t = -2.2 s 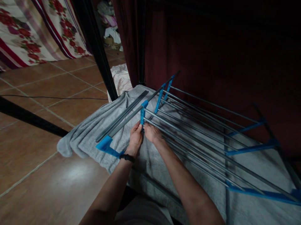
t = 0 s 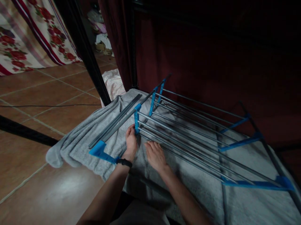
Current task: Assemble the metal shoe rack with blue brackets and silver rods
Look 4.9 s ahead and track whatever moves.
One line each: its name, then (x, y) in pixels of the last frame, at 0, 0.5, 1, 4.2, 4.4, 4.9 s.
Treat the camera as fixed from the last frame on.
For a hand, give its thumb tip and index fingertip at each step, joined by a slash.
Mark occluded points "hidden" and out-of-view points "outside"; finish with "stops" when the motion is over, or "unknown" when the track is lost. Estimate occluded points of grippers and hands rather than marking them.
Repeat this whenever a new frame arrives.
metal shoe rack with blue brackets: (184, 139) (186, 139) (186, 138) (186, 133) (190, 135) (189, 133)
left hand: (134, 128)/(135, 126) (137, 137)/(139, 132) (138, 135)/(139, 131) (206, 155)/(222, 150) (249, 170)/(257, 164) (237, 163)/(244, 162)
right hand: (148, 148)/(144, 142) (158, 145)/(155, 143) (157, 145)/(155, 143) (279, 189)/(288, 179) (281, 190)/(288, 178) (278, 187)/(287, 177)

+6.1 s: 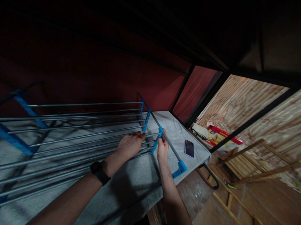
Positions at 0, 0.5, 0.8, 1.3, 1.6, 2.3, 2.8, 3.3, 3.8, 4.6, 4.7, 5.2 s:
metal shoe rack with blue brackets: (103, 142) (99, 151) (101, 147) (86, 157) (86, 157) (106, 132) (105, 133) stops
left hand: (138, 139)/(144, 138) (128, 147)/(125, 143) (126, 149)/(125, 147) outside/(14, 79) unknown
right hand: (159, 138)/(160, 129) (159, 139)/(163, 131) (158, 138)/(160, 132) (118, 131)/(117, 130) (65, 91)/(58, 96) (70, 110)/(70, 109) (67, 106)/(66, 104) (66, 105)/(68, 106) (65, 104)/(66, 105) (65, 104)/(65, 106) stops

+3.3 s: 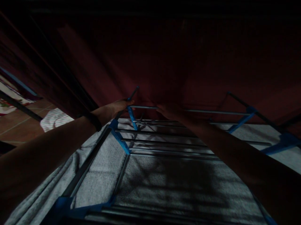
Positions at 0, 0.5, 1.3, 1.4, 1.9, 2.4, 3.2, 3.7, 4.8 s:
right hand: (157, 110)/(156, 109) (156, 109)/(155, 108) (157, 109)/(154, 109) (156, 109)/(155, 110) (156, 109)/(155, 112) (153, 123)/(148, 119) (150, 120)/(151, 120) (148, 119)/(145, 118) (135, 118)/(136, 118)

